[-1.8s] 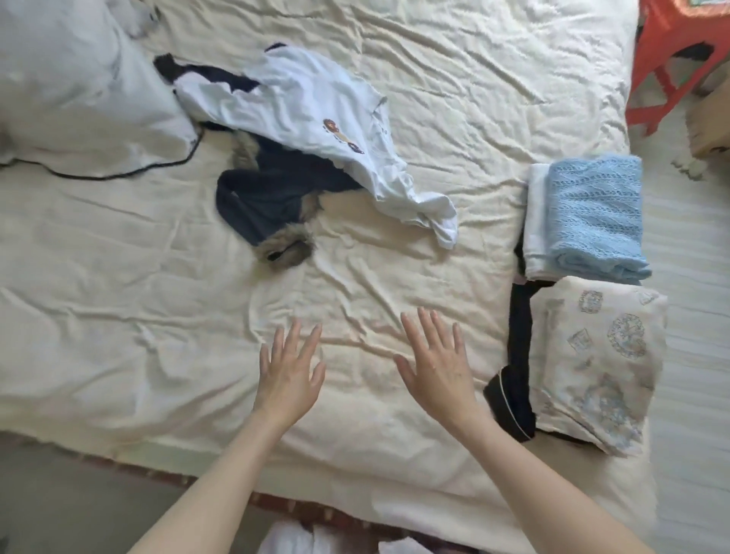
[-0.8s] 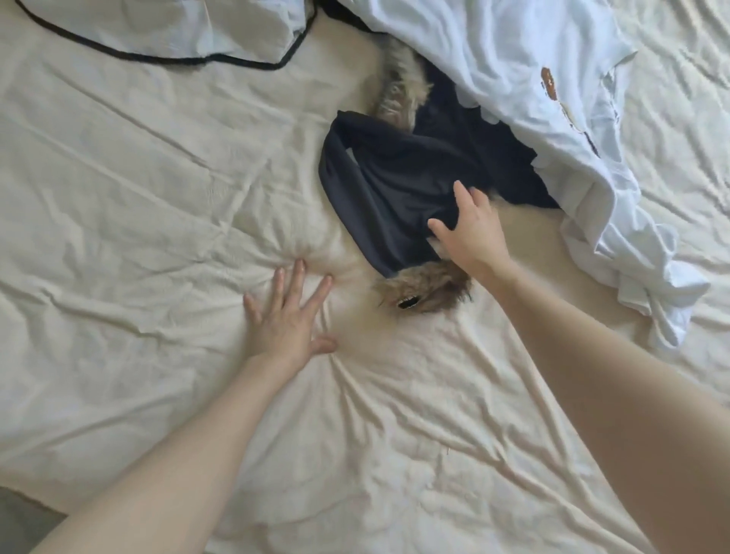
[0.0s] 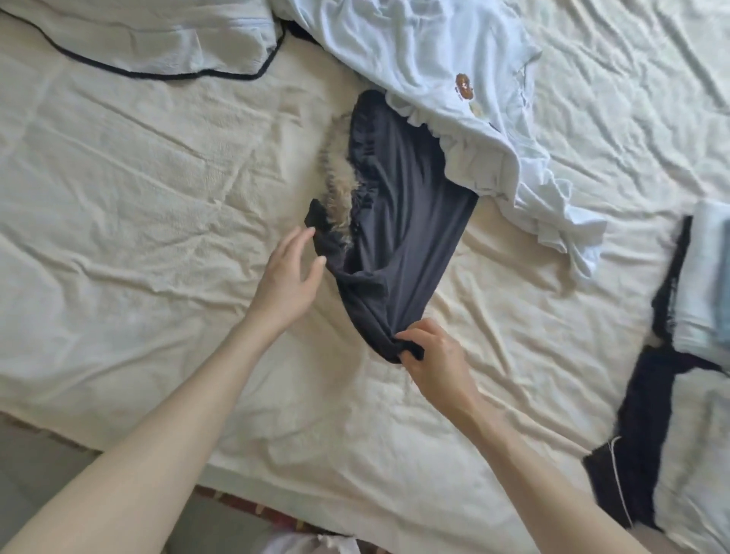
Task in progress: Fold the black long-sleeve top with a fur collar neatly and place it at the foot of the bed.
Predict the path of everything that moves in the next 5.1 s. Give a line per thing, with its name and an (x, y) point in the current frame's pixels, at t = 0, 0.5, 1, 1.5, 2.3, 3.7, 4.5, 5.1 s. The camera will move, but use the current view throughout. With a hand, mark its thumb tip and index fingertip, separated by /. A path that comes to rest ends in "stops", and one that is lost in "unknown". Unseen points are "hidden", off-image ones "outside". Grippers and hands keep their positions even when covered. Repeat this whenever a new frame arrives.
black long-sleeve top with fur collar: (394, 223) (408, 279) (419, 296) (691, 280) hidden (225, 511) (275, 450) (225, 493)
left hand: (321, 254)/(309, 223) (373, 266)/(370, 265) (394, 284)/(394, 257) (610, 2)/outside unknown
right hand: (405, 348)/(392, 335) (440, 334)/(438, 335) (449, 269)/(435, 274) unknown

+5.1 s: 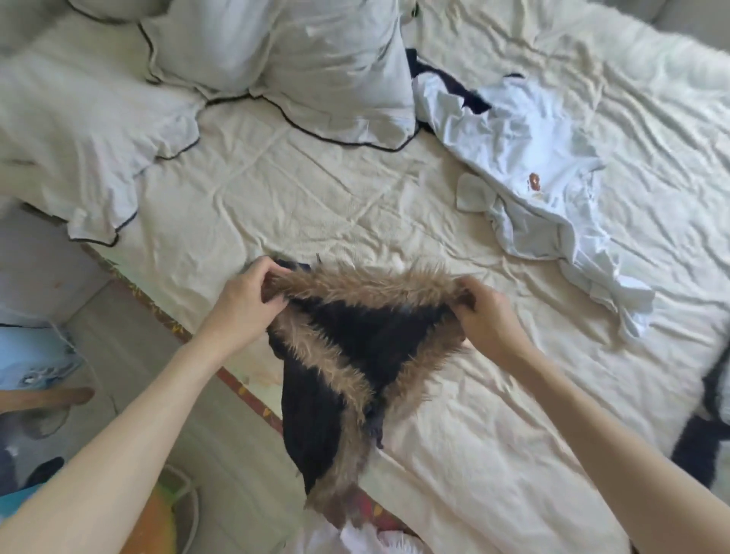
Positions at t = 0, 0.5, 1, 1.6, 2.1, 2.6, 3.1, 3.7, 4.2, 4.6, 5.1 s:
black long-sleeve top with fur collar: (354, 360) (228, 57) outside (91, 39) (195, 55) (263, 194) (252, 147) (310, 243) (342, 273) (293, 383) outside

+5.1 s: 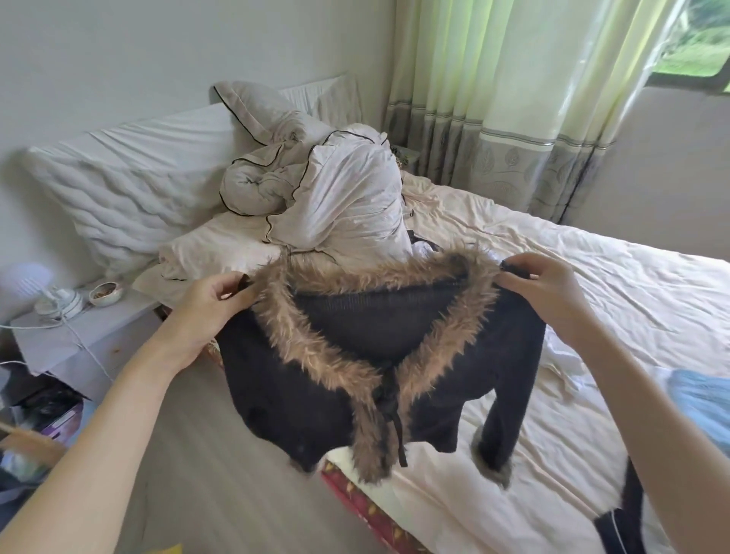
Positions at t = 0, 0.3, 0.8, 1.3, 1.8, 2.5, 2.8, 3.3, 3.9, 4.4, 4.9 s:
black long-sleeve top with fur collar: (382, 371) (376, 389) (356, 314) (353, 323) (357, 336) (358, 339) (349, 326) (341, 322) (330, 316) stops
left hand: (262, 285)/(272, 285) (270, 287)/(272, 285) (293, 258)/(294, 254) (310, 267)/(312, 264) (315, 289)/(309, 286) (271, 338)/(265, 344) (258, 326)/(256, 327) (242, 324)/(243, 326) (239, 331)/(240, 333) (261, 325)/(260, 331) (262, 324)/(261, 328)
right hand: (492, 275)/(496, 269) (477, 282)/(482, 272) (412, 255)/(419, 255) (395, 268)/(395, 268) (390, 282)/(394, 278) (331, 350)/(334, 338) (318, 351)/(324, 340) (305, 337)/(300, 343) (282, 315)/(279, 316) (275, 329)/(267, 332) (273, 333)/(272, 336)

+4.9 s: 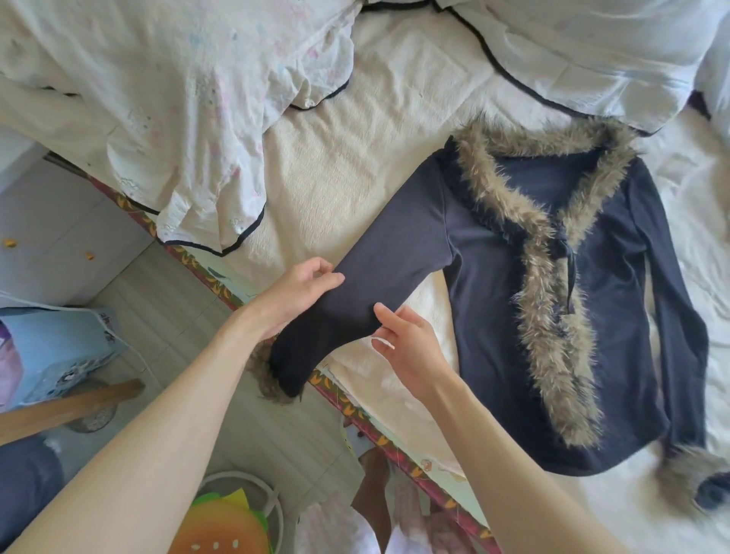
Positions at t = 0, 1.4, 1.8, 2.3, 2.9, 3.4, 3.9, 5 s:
black long-sleeve top with fur collar: (545, 295) (537, 300) (551, 317) (625, 324) (579, 298) (600, 310) (567, 299) (567, 271)
left hand: (343, 276)/(339, 285) (261, 419)/(263, 414) (231, 373)/(221, 389) (598, 332)/(584, 312) (616, 441)/(613, 399) (530, 380)/(525, 358) (453, 282)/(451, 277) (473, 231)/(473, 232)
right hand: (376, 306)/(380, 324) (300, 380)/(291, 376) (317, 381)/(318, 362) (666, 467)/(611, 410) (675, 430)/(660, 413) (674, 378)/(658, 358) (515, 224)/(502, 210) (483, 163)/(490, 177)

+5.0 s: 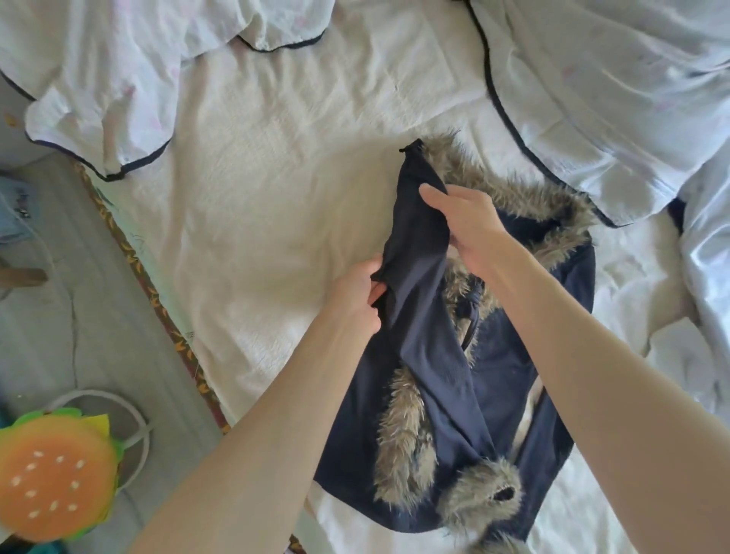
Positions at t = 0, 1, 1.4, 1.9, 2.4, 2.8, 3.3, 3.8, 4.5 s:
black long-sleeve top with fur collar: (456, 337) (449, 336) (442, 335) (455, 364) (439, 343) (503, 434) (483, 413) (440, 351) (441, 343)
left hand: (385, 258)/(382, 260) (420, 362)/(419, 346) (443, 421)/(426, 400) (460, 484)/(435, 447) (476, 533)/(471, 479) (574, 531)/(557, 513) (463, 461)/(461, 446) (365, 363)/(359, 338) (435, 294)/(437, 297)
right hand: (417, 191)/(429, 208) (467, 401)/(479, 393) (482, 464)/(492, 437) (503, 478)/(502, 461) (513, 529)/(523, 515) outside outside/(523, 551) (485, 426)/(472, 412) (537, 328)/(518, 317)

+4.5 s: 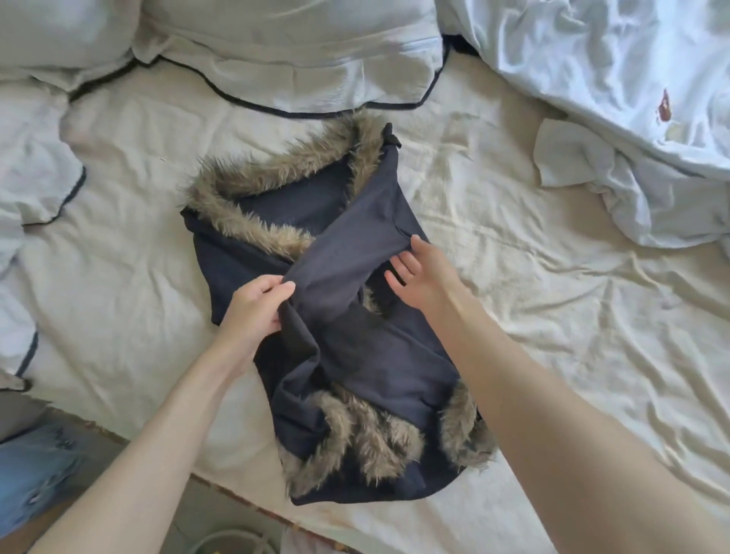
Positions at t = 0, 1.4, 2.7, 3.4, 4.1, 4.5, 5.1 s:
black long-sleeve top with fur collar: (336, 314) (363, 288) (331, 315) (326, 327) stops
left hand: (292, 282)/(299, 283) (406, 138)/(397, 141) (273, 380)/(288, 366) (295, 377)/(304, 363) (321, 441)/(322, 464) (286, 452)/(302, 449) (290, 468)/(296, 466)
right hand: (406, 238)/(396, 240) (429, 235)/(429, 231) (321, 384)/(318, 376) (325, 415)/(319, 426) (340, 431)/(341, 444) (322, 429)/(323, 453) (311, 458)/(327, 470)

